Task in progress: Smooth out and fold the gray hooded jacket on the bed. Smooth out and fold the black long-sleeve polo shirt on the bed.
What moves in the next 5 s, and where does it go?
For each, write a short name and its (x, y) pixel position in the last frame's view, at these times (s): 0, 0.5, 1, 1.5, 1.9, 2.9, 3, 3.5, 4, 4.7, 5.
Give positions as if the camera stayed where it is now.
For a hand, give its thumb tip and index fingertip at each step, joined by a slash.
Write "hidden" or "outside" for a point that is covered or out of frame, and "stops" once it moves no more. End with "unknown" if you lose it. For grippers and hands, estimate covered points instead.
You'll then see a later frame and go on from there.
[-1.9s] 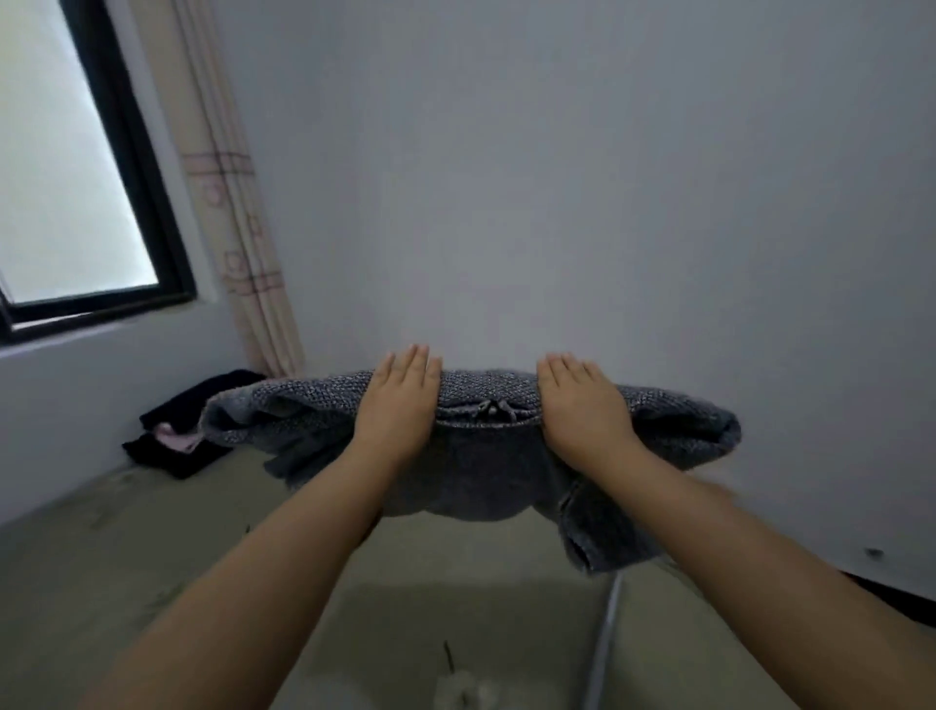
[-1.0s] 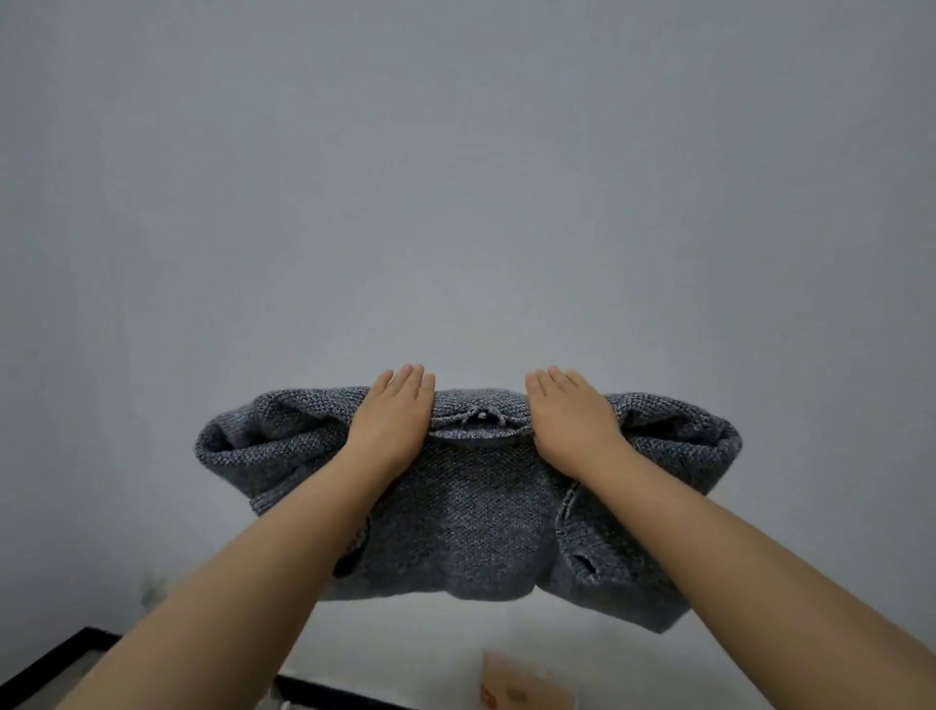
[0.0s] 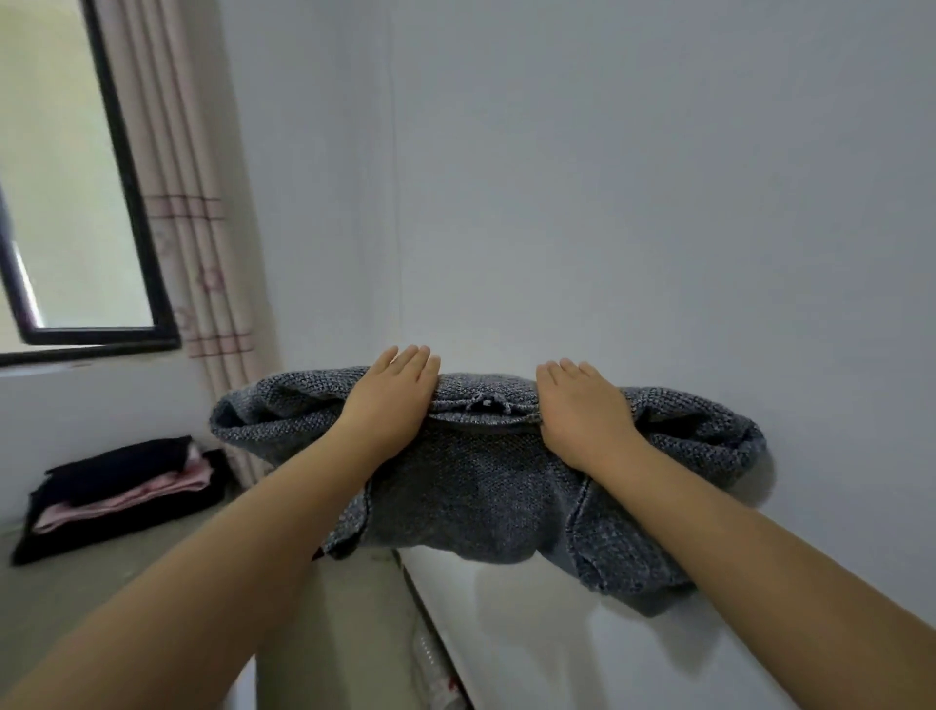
gray knit hooded jacket: (483, 476) (243, 451) (197, 418) (149, 432) (122, 431) (143, 460) (140, 456) (140, 456) hidden hidden hidden
left hand: (413, 382)/(439, 336) (174, 408)/(189, 376) (136, 398)/(142, 375) (81, 422)/(95, 405) (66, 416)/(72, 406) (132, 454)/(104, 459) (127, 455)/(101, 461) (109, 507)/(76, 520) (272, 605)/(257, 636) outside outside
right hand: (543, 404)/(537, 350) (283, 399)/(272, 389) (219, 386)/(207, 370) (165, 408)/(162, 409) (134, 410)/(137, 409) (160, 444)/(143, 440) (156, 440)/(142, 435) (99, 491)/(65, 502) (226, 597)/(185, 628) outside unknown

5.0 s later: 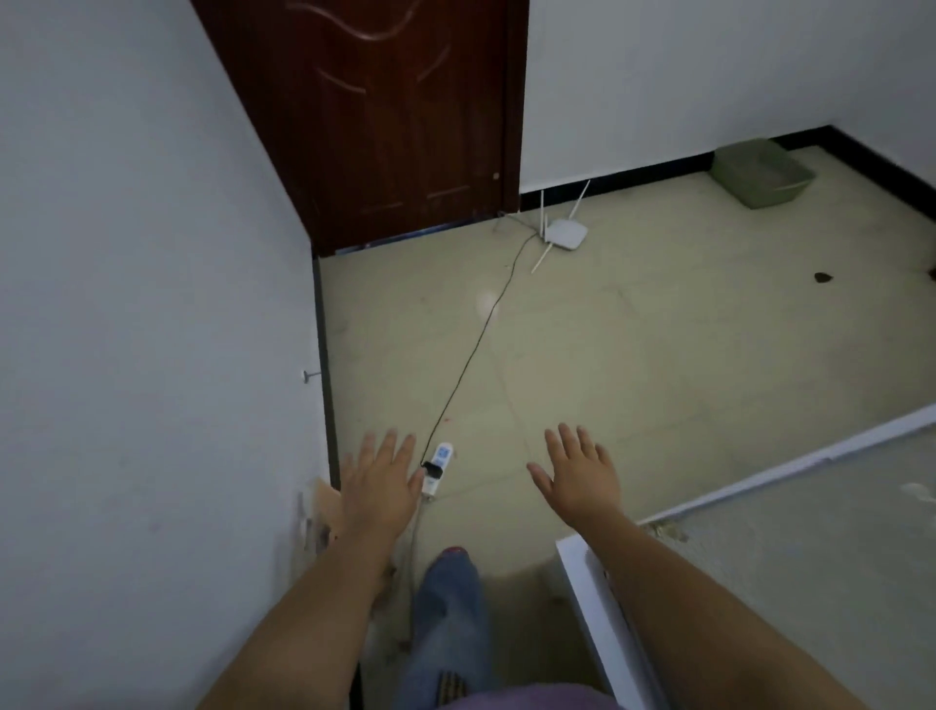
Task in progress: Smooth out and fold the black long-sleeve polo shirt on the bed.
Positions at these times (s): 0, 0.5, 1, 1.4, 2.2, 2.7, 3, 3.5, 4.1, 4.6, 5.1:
left hand: (418, 460)/(407, 426) (560, 267)/(563, 249) (730, 162)/(738, 151) (899, 131)/(920, 123) outside outside outside outside outside outside outside
right hand: (529, 459)/(548, 425) (607, 278)/(631, 271) (794, 189)/(823, 190) outside outside outside outside outside outside outside outside

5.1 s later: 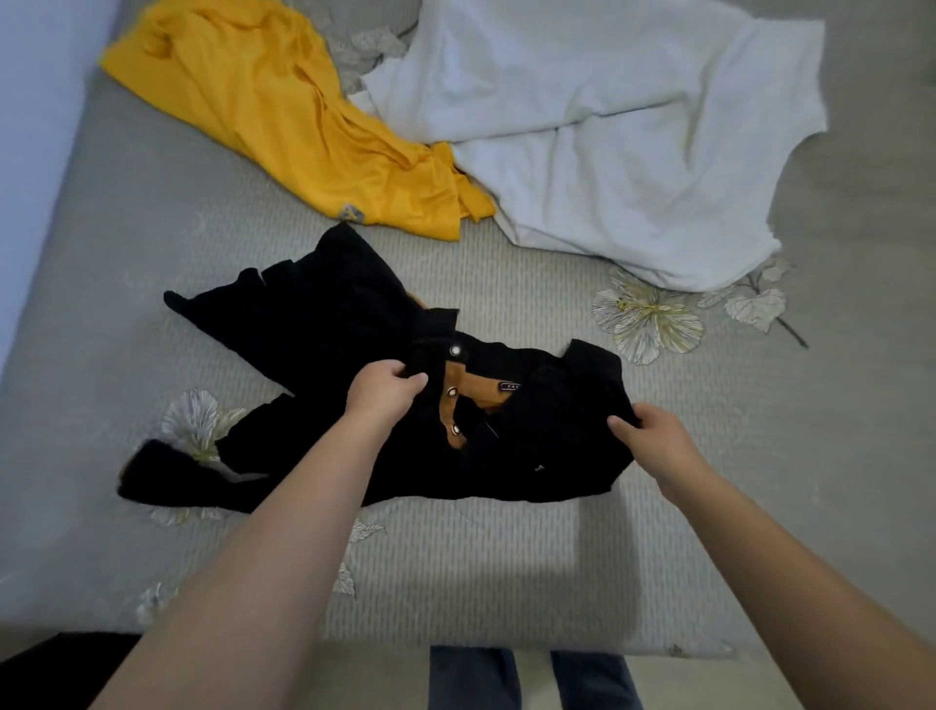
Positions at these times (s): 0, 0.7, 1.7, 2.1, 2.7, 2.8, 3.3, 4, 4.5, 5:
black long-sleeve polo shirt: (409, 403) hidden hidden outside (671, 439) (639, 437) (617, 415) (597, 419) (622, 430) (621, 434)

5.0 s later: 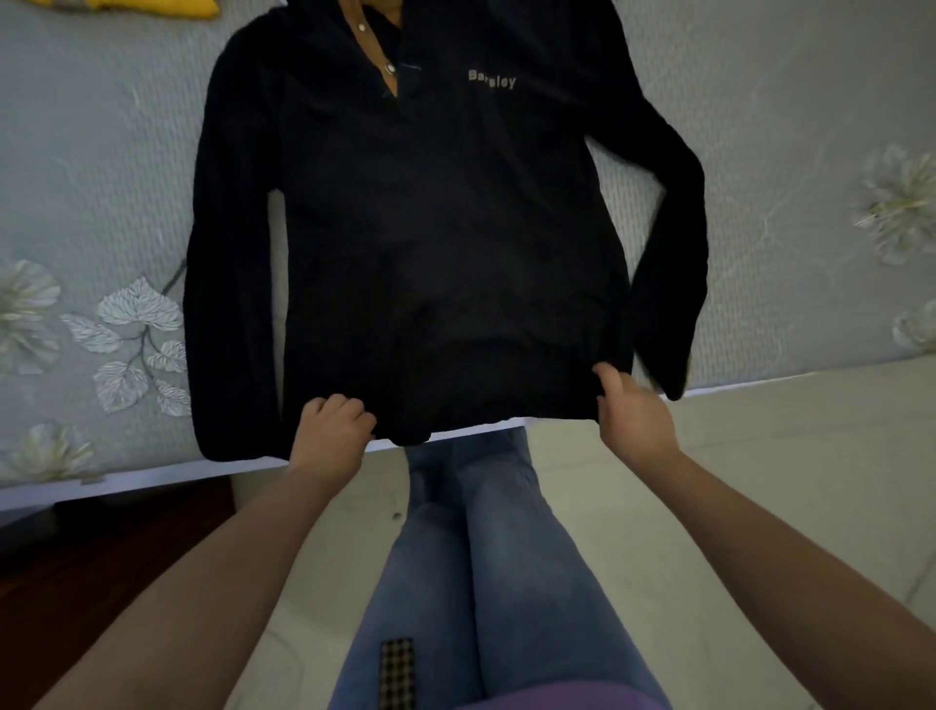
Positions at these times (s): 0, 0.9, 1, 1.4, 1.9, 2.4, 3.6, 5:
black long-sleeve polo shirt: (446, 220) (440, 228) (441, 228) (452, 203) (436, 220) (442, 207) (454, 198) (458, 201)
left hand: (341, 473)/(351, 453) (451, 311)/(420, 254) (447, 294)/(414, 239) (407, 246)/(370, 199) (357, 156)/(296, 135) (409, 112)/(383, 109) (323, 85)/(299, 71) (315, 85)/(298, 93)
right hand: (606, 399)/(600, 368) (666, 295)/(677, 277) (680, 276)/(682, 263) (629, 53)/(623, 34) (513, 168)/(517, 120) (623, 145)/(616, 121) (576, 54)/(588, 17) (600, 22)/(613, 34)

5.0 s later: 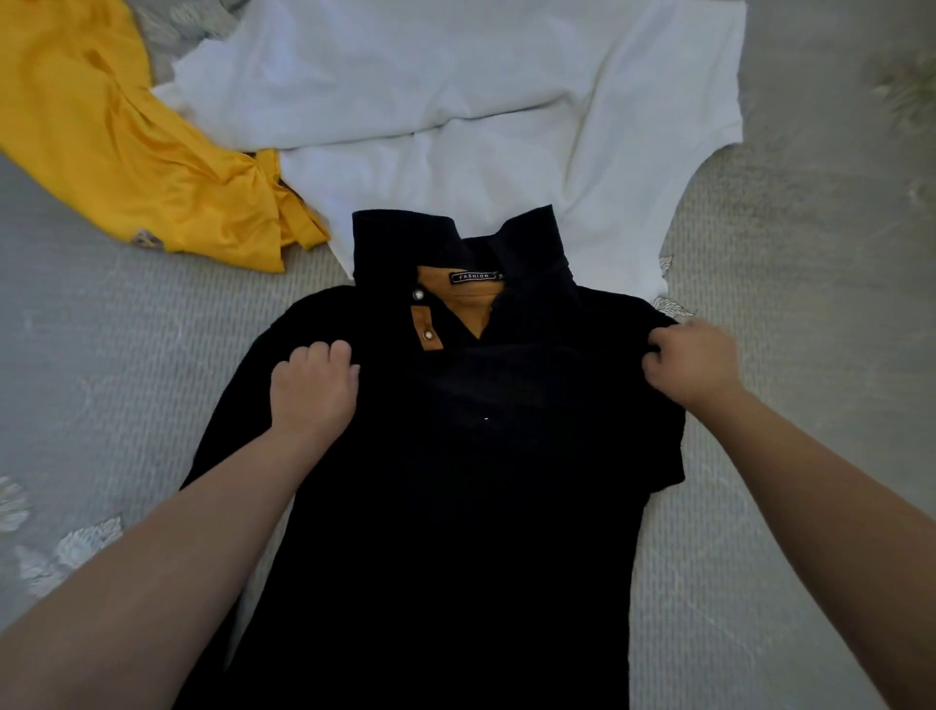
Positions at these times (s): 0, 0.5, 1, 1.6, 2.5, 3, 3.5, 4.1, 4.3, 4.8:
black long-sleeve polo shirt: (475, 490) (468, 495) (467, 494) (436, 544) (480, 539) (478, 510) (465, 497) (466, 503) (467, 502) (474, 492)
left hand: (352, 361)/(334, 359) (333, 374)/(312, 337) (201, 554)/(171, 522) (330, 438)/(359, 423) (475, 508)/(472, 499) (323, 400)/(318, 359) (349, 426)/(350, 413) (288, 357)/(292, 380) (290, 347)/(282, 365) (409, 408)/(418, 377)
right hand: (654, 347)/(667, 352) (552, 424)/(567, 385) (449, 508)/(457, 451) (545, 522)/(541, 491) (563, 598)/(551, 549) (547, 500)/(592, 453) (639, 450)/(623, 415) (660, 498)/(669, 506) (661, 469)/(666, 480) (634, 410)/(637, 379)

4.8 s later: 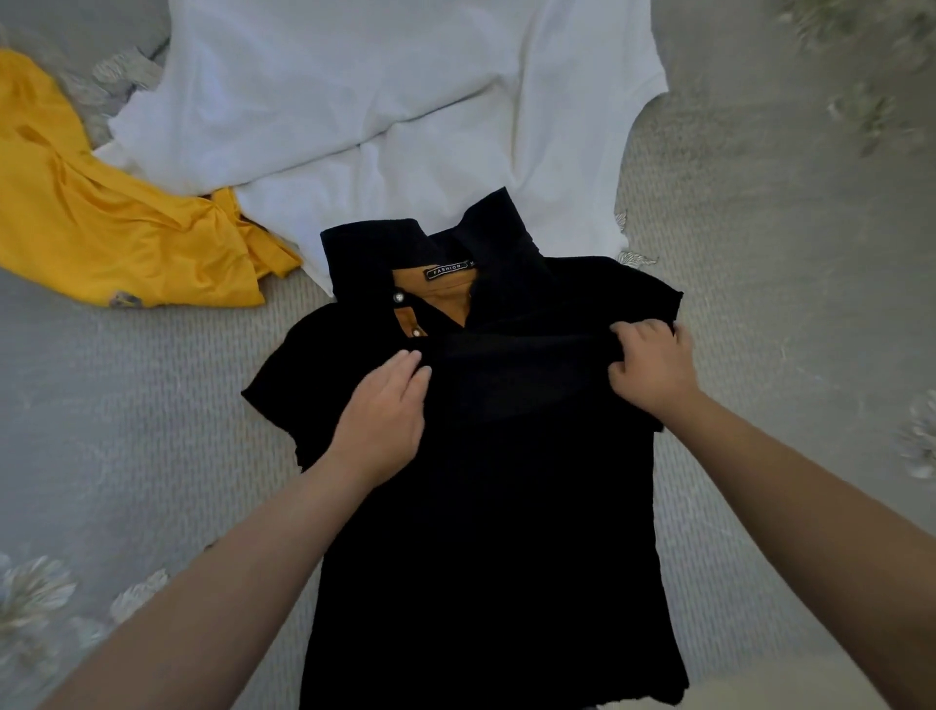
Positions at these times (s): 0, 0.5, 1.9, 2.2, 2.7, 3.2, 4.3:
black long-sleeve polo shirt: (490, 468) (493, 472) (490, 530) (480, 507) (480, 507) (488, 541) (504, 615)
left hand: (414, 405)/(415, 375) (452, 416)/(410, 355) outside/(394, 682) outside/(391, 675) outside/(485, 643) outside/(341, 688) (279, 694)/(278, 618)
right hand: (620, 361)/(616, 332) (605, 349)/(598, 302) (689, 642)/(663, 615) (589, 677)/(585, 588) (626, 632)/(623, 574) outside/(702, 705) (740, 613)/(735, 533)

